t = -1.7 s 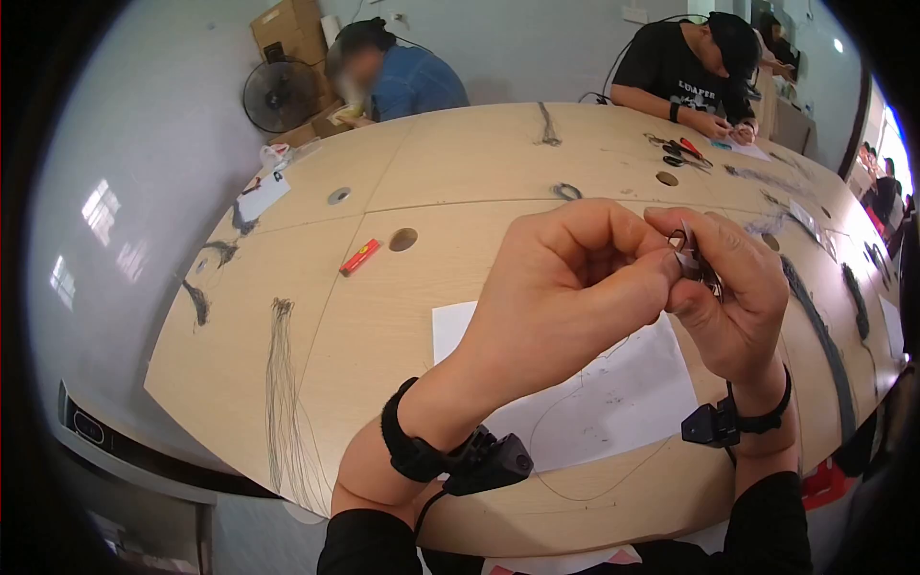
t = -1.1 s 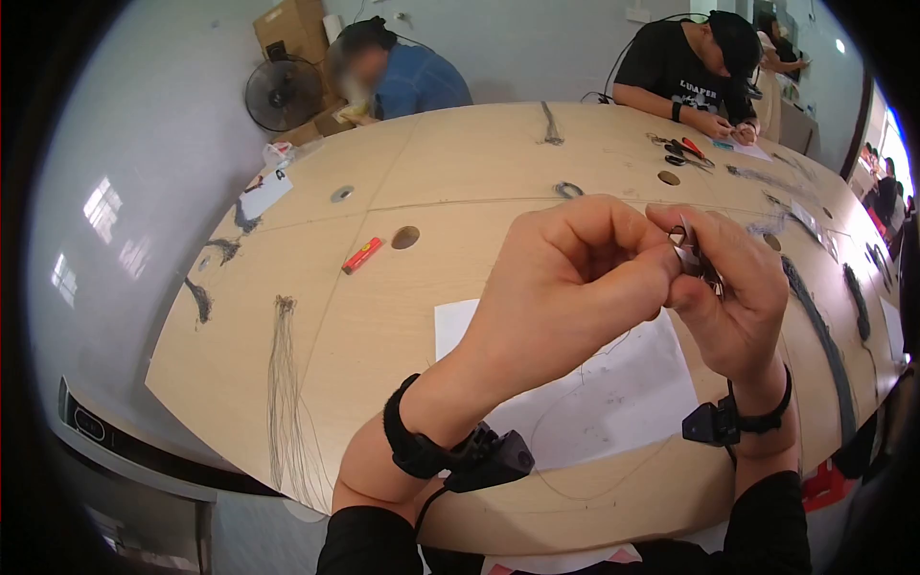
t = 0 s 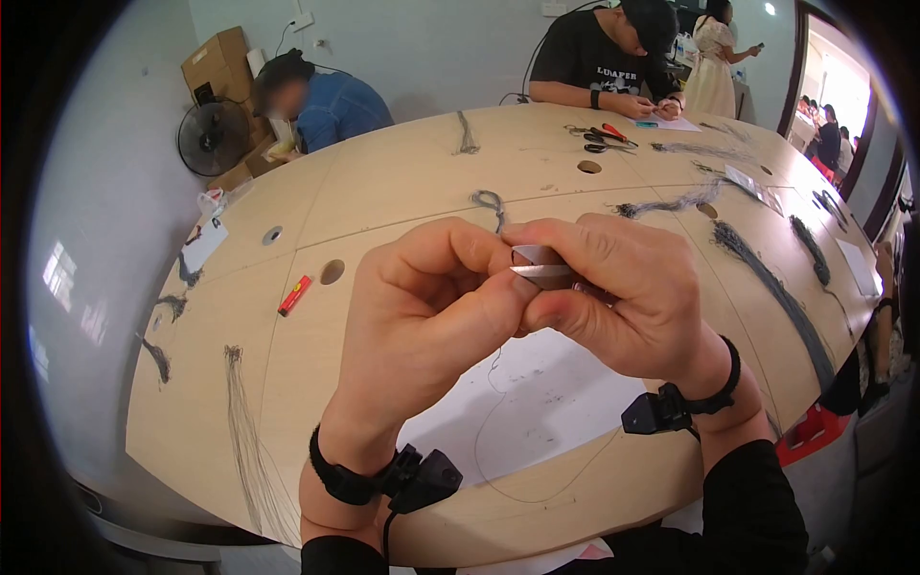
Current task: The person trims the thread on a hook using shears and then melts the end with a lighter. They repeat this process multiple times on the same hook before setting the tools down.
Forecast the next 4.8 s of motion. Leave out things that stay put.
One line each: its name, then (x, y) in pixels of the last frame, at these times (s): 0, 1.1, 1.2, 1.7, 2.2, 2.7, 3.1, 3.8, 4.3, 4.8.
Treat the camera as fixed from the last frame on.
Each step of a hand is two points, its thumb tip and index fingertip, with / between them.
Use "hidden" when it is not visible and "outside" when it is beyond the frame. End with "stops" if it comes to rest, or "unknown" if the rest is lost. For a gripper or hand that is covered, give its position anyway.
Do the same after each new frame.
fishing hook with thread: (516, 256) (517, 243) (527, 249) (533, 257) (534, 261) (542, 258) (537, 254) (542, 267) (526, 264) (550, 262)
pink thread shears: (566, 273) (576, 270) (579, 266) (579, 262) (582, 268) (619, 242) (628, 254) (590, 278) (580, 276) (610, 265)
left hand: (515, 283)/(515, 277) (509, 270)/(516, 254) (519, 278)/(525, 262) (523, 282)/(529, 267) (527, 286)/(531, 270) (544, 282)/(538, 276) (543, 286)/(539, 274) (530, 296)/(536, 280) (529, 292)/(528, 277) (542, 287)/(539, 279)
right hand: (529, 317)/(528, 241) (541, 344)/(537, 233) (547, 338)/(542, 231) (543, 335)/(546, 232) (547, 335)/(555, 236) (568, 311)/(576, 220) (587, 265)/(585, 243) (548, 347)/(552, 251) (544, 331)/(553, 259) (567, 287)/(562, 245)

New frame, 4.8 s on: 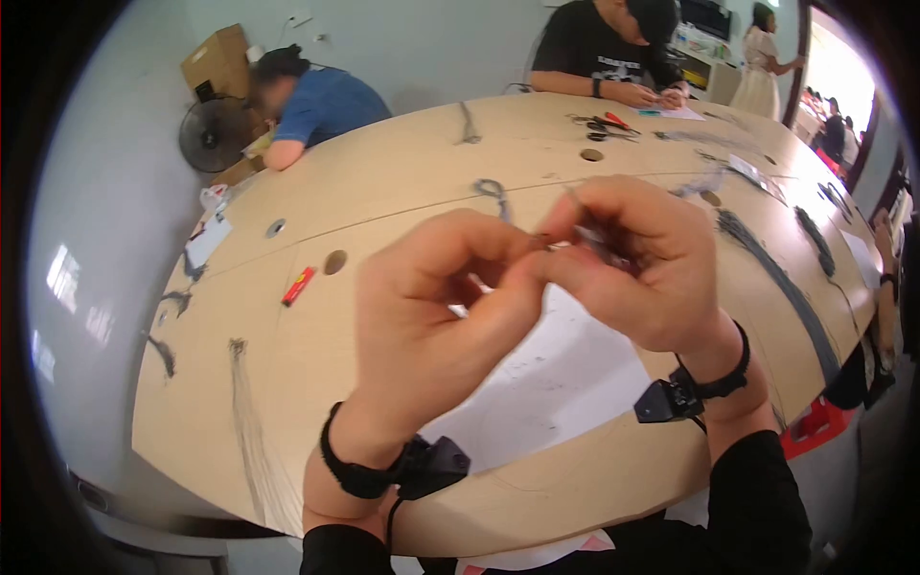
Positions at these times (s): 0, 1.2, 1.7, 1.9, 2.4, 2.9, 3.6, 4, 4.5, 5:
fishing hook with thread: (542, 241) (521, 238) (515, 242) (512, 245) (542, 247) (529, 238) (523, 248) (515, 238) (536, 244) (527, 242)
pink thread shears: (604, 244) (572, 249) (567, 257) (565, 258) (612, 245) (583, 256) (571, 255) (565, 254) (602, 236) (578, 253)
left hand: (534, 267)/(531, 259) (516, 267)/(519, 255) (516, 269)/(519, 260) (514, 272)/(517, 263) (535, 264)/(531, 261) (522, 265)/(521, 252) (518, 276)/(520, 259) (514, 266)/(517, 255) (532, 263)/(529, 257) (523, 264)/(519, 256)
right hand: (559, 267)/(555, 225) (533, 289)/(539, 229) (527, 306)/(532, 230) (529, 310)/(531, 232) (571, 261)/(569, 241) (537, 315)/(543, 231) (537, 303)/(540, 252) (535, 310)/(532, 232) (573, 257)/(560, 229) (534, 314)/(542, 233)

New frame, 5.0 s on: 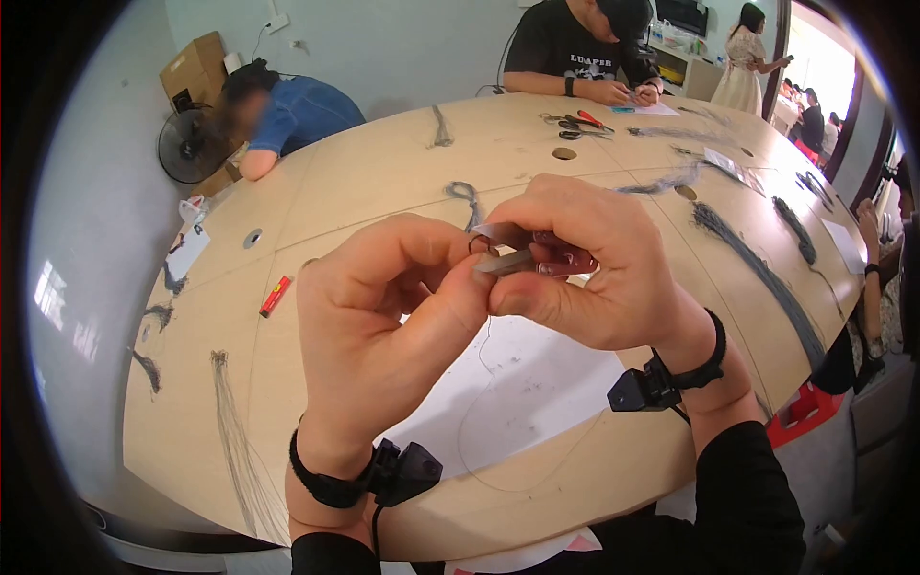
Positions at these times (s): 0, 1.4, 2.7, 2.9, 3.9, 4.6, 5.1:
pink thread shears: (536, 253) (562, 238) (548, 343) stops
white, red and black lighter: hidden hidden hidden hidden hidden (569, 187) (582, 209)
left hand: (478, 266)/(474, 258) (490, 268)/(483, 263) (469, 264)/(472, 256) (466, 270)/(456, 269) (456, 271)/(460, 278) (481, 260)/(477, 249) (486, 260)/(482, 256)
right hand: (493, 316)/(498, 235) (521, 257)/(519, 224) (495, 242)/(473, 219) (489, 241)/(475, 221) (543, 259)/(540, 249) (530, 207)/(516, 187) (539, 223)/(528, 212)

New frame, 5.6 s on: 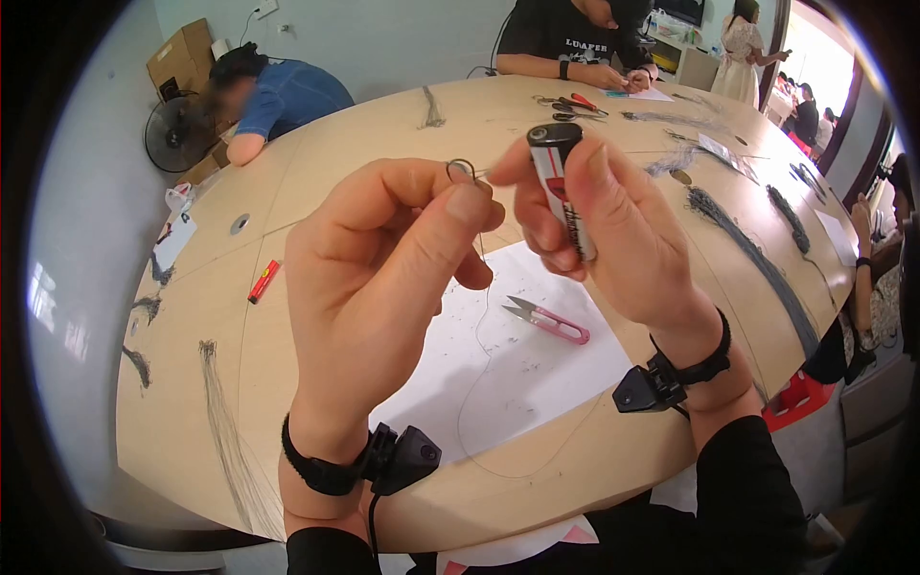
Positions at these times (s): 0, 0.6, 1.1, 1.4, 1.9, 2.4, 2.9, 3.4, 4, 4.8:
fishing hook with thread: (463, 171) (497, 185) (500, 193) (502, 194) (504, 195) (507, 197) (498, 192) (515, 210) (509, 196) (534, 208)
white, red and black lighter: (562, 194) (567, 231) (553, 233) (554, 231) (553, 233) (555, 235) (554, 231) (602, 215) (641, 199) (643, 183)
left hand: (456, 188)/(470, 186) (495, 203)/(505, 200) (496, 210)/(501, 208) (502, 206)/(507, 205) (498, 213)/(504, 211) (500, 211)/(505, 210) (491, 207)/(497, 206) (513, 240)/(514, 232) (502, 215)/(504, 212) (523, 225)/(532, 227)
right hand: (592, 131)/(516, 203) (578, 156)/(551, 259) (569, 162)/(541, 261) (570, 159)/(547, 262) (569, 159)/(547, 266) (561, 168)/(546, 265) (564, 158)/(541, 271) (535, 234)/(532, 208) (575, 206)/(574, 181) (572, 210)/(576, 204)

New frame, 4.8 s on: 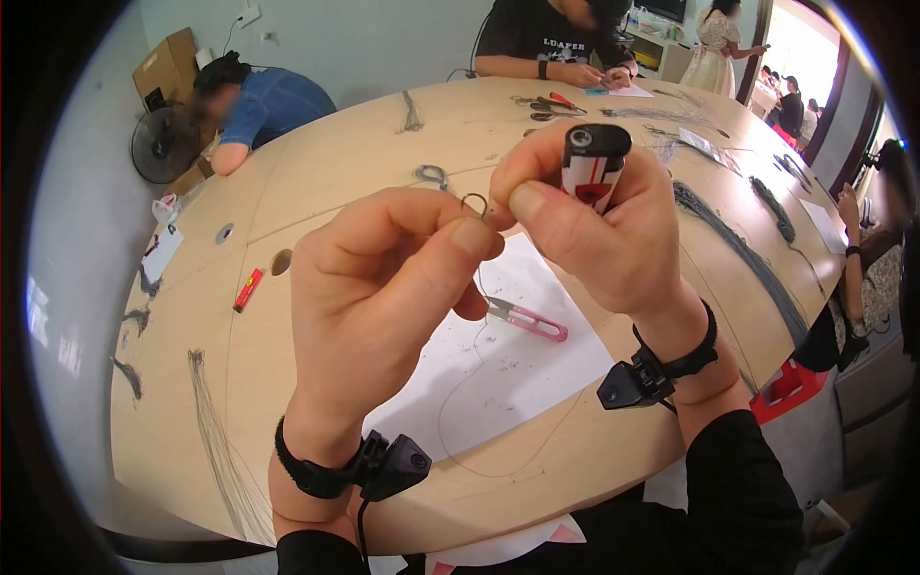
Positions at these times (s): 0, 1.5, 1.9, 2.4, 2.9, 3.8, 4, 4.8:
fishing hook with thread: (477, 204) (474, 212) (474, 211) (467, 210) (475, 215) (408, 177) (415, 177) (471, 206)
white, red and black lighter: (591, 172) (552, 283) (553, 292) (579, 281) (594, 268) (511, 204) (519, 231) hidden
left hand: (465, 221)/(477, 223) (463, 234)/(479, 236) (465, 230)/(477, 236) (458, 235)/(471, 235) (471, 247)/(470, 241) (400, 204)/(408, 198) (408, 209)/(423, 201) (465, 233)/(472, 228)
right hand: (519, 205)/(522, 198) (490, 270)/(503, 234) (495, 284)/(511, 258) (520, 232)/(530, 160) (533, 225)/(538, 158) (512, 214)/(518, 199) (522, 243)/(531, 225) (511, 214)/(483, 184)

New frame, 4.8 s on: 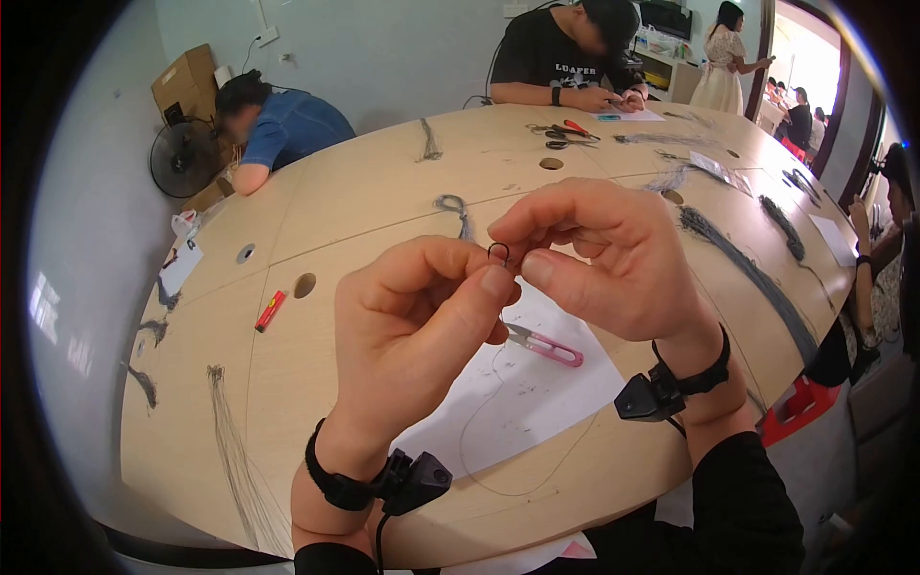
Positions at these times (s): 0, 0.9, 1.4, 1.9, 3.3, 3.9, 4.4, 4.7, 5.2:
fishing hook with thread: (500, 253) (498, 250) (498, 251) (523, 265) (506, 265) (499, 260) (530, 268) (494, 245) (523, 264)
left hand: (495, 278)/(501, 272) (493, 275)/(499, 269) (495, 275)/(500, 269) (503, 286)/(502, 283) (500, 290)/(502, 281) (496, 285)/(502, 281) (515, 295)/(521, 289) (486, 275)/(495, 263) (510, 293)/(515, 281)
right hand: (535, 260)/(510, 232) (532, 265)/(525, 248) (538, 264)/(531, 239) (538, 261)/(533, 259) (533, 290)/(540, 263) (548, 285)/(554, 247) (533, 300)/(565, 292) (554, 295)/(586, 269) (543, 293)/(570, 267)

